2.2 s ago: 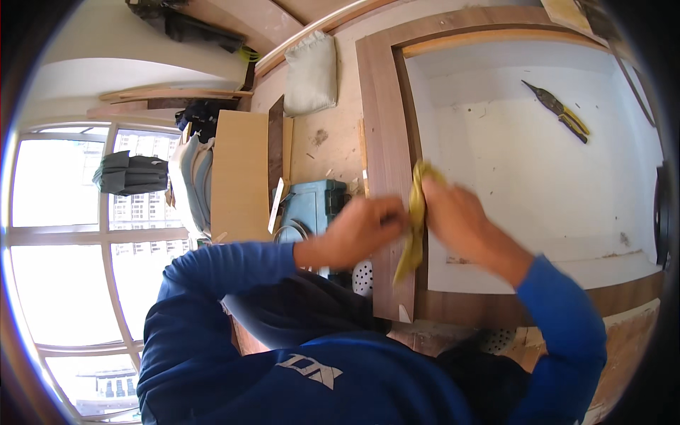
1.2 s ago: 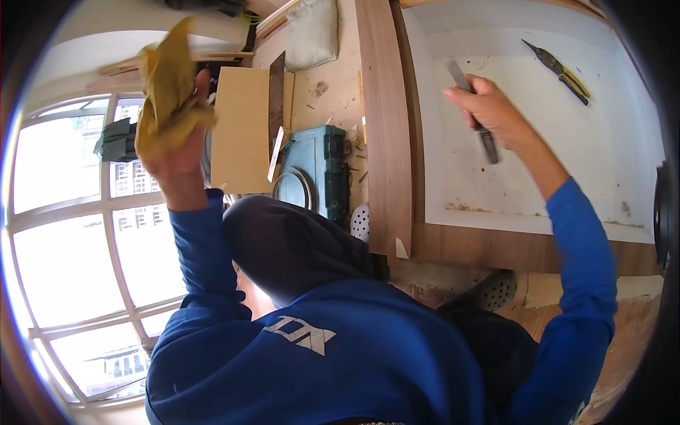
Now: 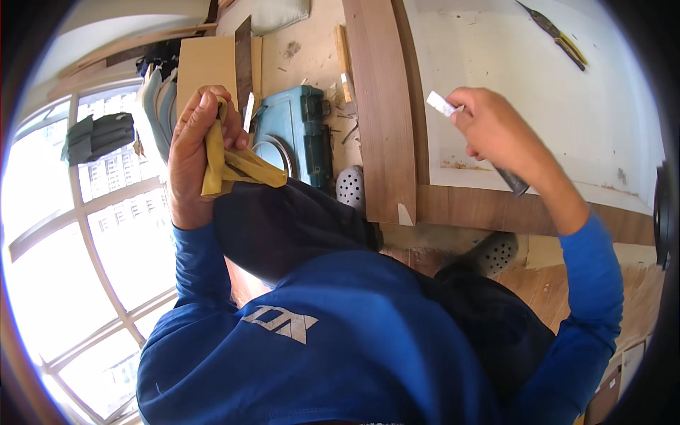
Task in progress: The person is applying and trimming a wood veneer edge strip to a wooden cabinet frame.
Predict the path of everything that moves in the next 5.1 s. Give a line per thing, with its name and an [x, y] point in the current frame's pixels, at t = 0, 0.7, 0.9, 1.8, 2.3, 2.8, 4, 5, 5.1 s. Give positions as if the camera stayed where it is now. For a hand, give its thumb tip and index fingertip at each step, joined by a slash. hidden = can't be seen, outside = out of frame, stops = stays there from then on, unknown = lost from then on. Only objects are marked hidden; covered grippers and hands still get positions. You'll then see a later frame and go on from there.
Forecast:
yellow cloth rag: [232, 161] [430, 153] [400, 106] [440, 115] outside [377, 145] [240, 151] [224, 170] [248, 142]
dark-handled steel chisel: [478, 145] [509, 133] [522, 111] [533, 81] [551, 72] [560, 67] [460, 58] [274, 124] [278, 112]
left hand: [201, 88]/[227, 91] [439, 166]/[437, 150] [432, 166]/[436, 159] [420, 170]/[421, 169] outside [405, 74]/[402, 75] [219, 98]/[241, 105] [212, 142]/[221, 142] [216, 121]/[223, 118]
right hand: [457, 108]/[451, 110] [487, 90]/[497, 94] [513, 79]/[517, 88] [521, 53]/[525, 61] [536, 37]/[541, 52] [543, 24]/[541, 39] [435, 18]/[429, 17] [280, 91]/[290, 100] [263, 72]/[276, 99]

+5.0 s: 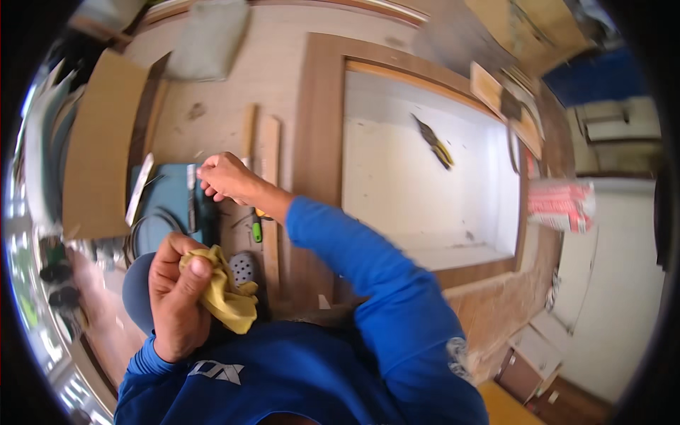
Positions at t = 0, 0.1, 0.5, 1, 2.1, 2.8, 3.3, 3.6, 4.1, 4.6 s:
yellow cloth rag: [224, 291] [255, 265] [455, 239] outside hidden hidden [570, 373] [577, 376] [580, 386] [591, 379]
dark-handled steel chisel: [192, 198] [204, 188] [204, 188] [204, 188] hidden hidden hidden hidden hidden hidden
left hand: [206, 255]/[207, 252] [212, 230]/[216, 225] [345, 242]/[335, 254] [301, 362]/[291, 356] outside outside outside [491, 420]/[484, 416] outside outside
right hand: [208, 163]/[211, 173] [235, 159]/[223, 185] [449, 225]/[432, 209] [475, 408]/[469, 413] outside [525, 419]/[519, 420] [572, 360]/[567, 357] [574, 374]/[568, 370] [577, 386]/[572, 383] [584, 383]/[577, 384]

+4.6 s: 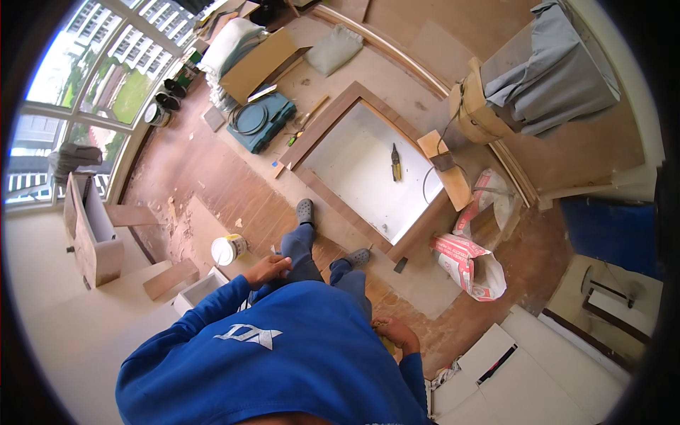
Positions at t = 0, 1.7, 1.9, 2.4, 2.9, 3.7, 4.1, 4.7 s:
yellow cloth rag: [385, 340] [444, 178] [438, 164] [411, 156] [386, 149] [427, 33] [397, 4] outside
left hand: [290, 255]/[291, 267] [313, 57]/[320, 76] [339, 23]/[342, 42] outside/[370, 7] outside/[377, 4] [476, 16]/[463, 15] [477, 31]/[466, 25] [461, 24]/[463, 33]
right hand: [374, 327]/[370, 324] [439, 157]/[439, 159] [435, 140]/[433, 143] [350, 211]/[344, 215] [416, 140]/[411, 142] [415, 49]/[413, 52] [397, 7]/[394, 9] outside

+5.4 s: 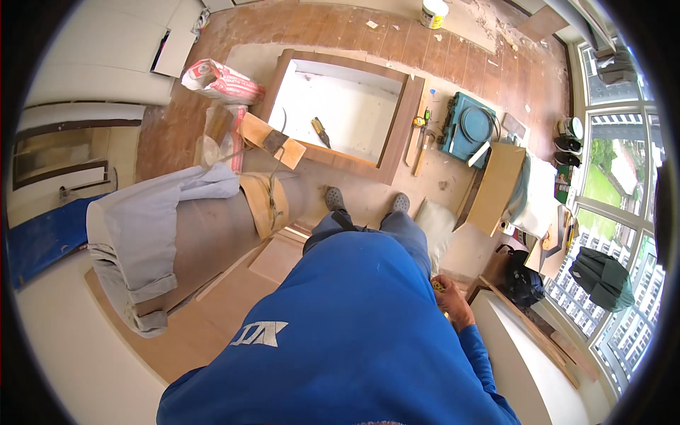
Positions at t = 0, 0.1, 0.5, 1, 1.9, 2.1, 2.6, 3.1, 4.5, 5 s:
yellow cloth rag: [439, 289] [437, 287] [437, 279] [438, 269] [440, 254] [473, 173] [468, 155] [464, 139] stops
light plywood board: [272, 140] [272, 140] [272, 140] [272, 140] [272, 140] [272, 140] [275, 143] [272, 141] [288, 125] [399, 116]
dark square glue scraper: [274, 141] [274, 141] [274, 141] [274, 141] [274, 141] [274, 141] [274, 141] [271, 140] [286, 124] [399, 112]
brown veneer edge strip: [285, 118] [285, 118] [285, 118] [285, 118] [285, 118] [285, 118] [285, 118] [284, 120] [309, 101] [424, 117]
left hand: [302, 298]/[302, 293] [301, 298]/[302, 293] [307, 301]/[309, 297] [321, 317]/[325, 313] [334, 240]/[334, 249] [346, 184]/[346, 184] [272, 127]/[262, 128] [272, 155]/[269, 155] [284, 143]/[288, 141] [377, 124]/[380, 126]
right hand: [429, 289]/[431, 282] [428, 287]/[429, 281] [430, 278]/[431, 269] [453, 287]/[454, 283] [445, 251]/[443, 254] [477, 160]/[476, 161] [459, 82]/[462, 78] [378, 94]/[374, 92] [356, 110]/[353, 111] [410, 146]/[408, 139]

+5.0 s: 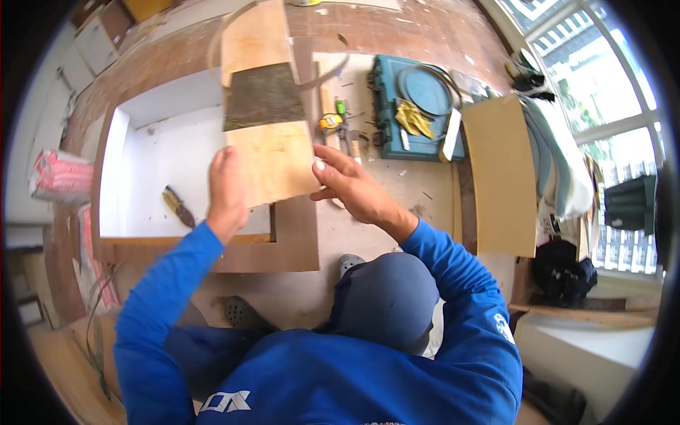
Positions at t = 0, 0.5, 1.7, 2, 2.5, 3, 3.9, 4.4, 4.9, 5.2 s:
light plywood board: [263, 101] [467, 211] [413, 216] stops
dark square glue scraper: [263, 97] [469, 239] [448, 281] [481, 254] [454, 136] [441, 132] hidden hidden hidden hidden
brown veneer edge strip: [322, 79] [449, 189] [456, 212] [456, 212] [456, 212] [465, 213] [234, 129] [164, 83] [125, 126] [112, 150]
left hand: [228, 149]/[240, 152] [375, 199]/[371, 178] [280, 193]/[280, 163] [289, 199]/[290, 170] [204, 179]/[202, 155] [208, 174]/[207, 155] [177, 90]/[190, 73] [78, 149]/[78, 130] [59, 197]/[59, 189] [40, 218]/[44, 220]
right hand: [314, 159]/[307, 150] [470, 276]/[465, 261] [456, 269]/[457, 268] [490, 243]/[492, 244] [459, 131]/[457, 136] [416, 243]/[423, 240] [306, 109]/[274, 96] [188, 63]/[165, 62] [138, 108]/[131, 103] [143, 140]/[145, 138]

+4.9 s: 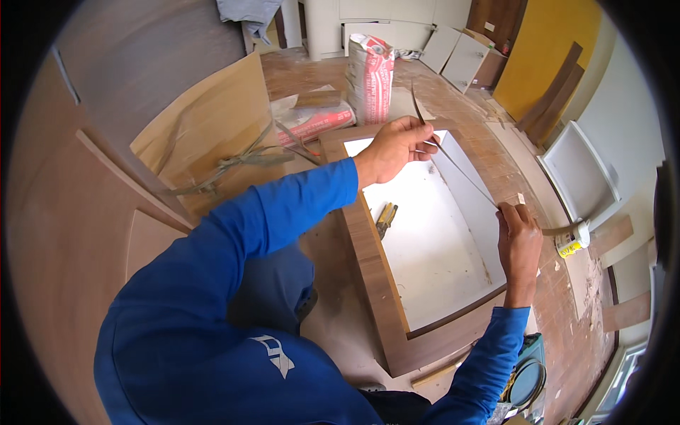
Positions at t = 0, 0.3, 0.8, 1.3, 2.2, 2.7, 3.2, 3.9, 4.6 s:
brown veneer edge strip: [483, 194] [461, 181] [446, 176] [403, 211] [435, 247] [405, 242] [398, 235] [381, 234] [384, 236]
left hand: [431, 131]/[435, 129] [409, 101]/[403, 105] [369, 86]/[364, 94] [358, 58]/[357, 66] [384, 161]/[381, 161] [364, 163]/[361, 163] [359, 144]/[352, 136] [352, 157]/[349, 151] [358, 163]/[349, 155]
right hand: [506, 215]/[509, 207] [485, 226]/[483, 224] [489, 242]/[487, 245] [439, 275]/[436, 271] [464, 311]/[458, 316] [439, 301]/[436, 302] [431, 293]/[428, 294] [415, 292]/[415, 289] [413, 286]/[412, 287]

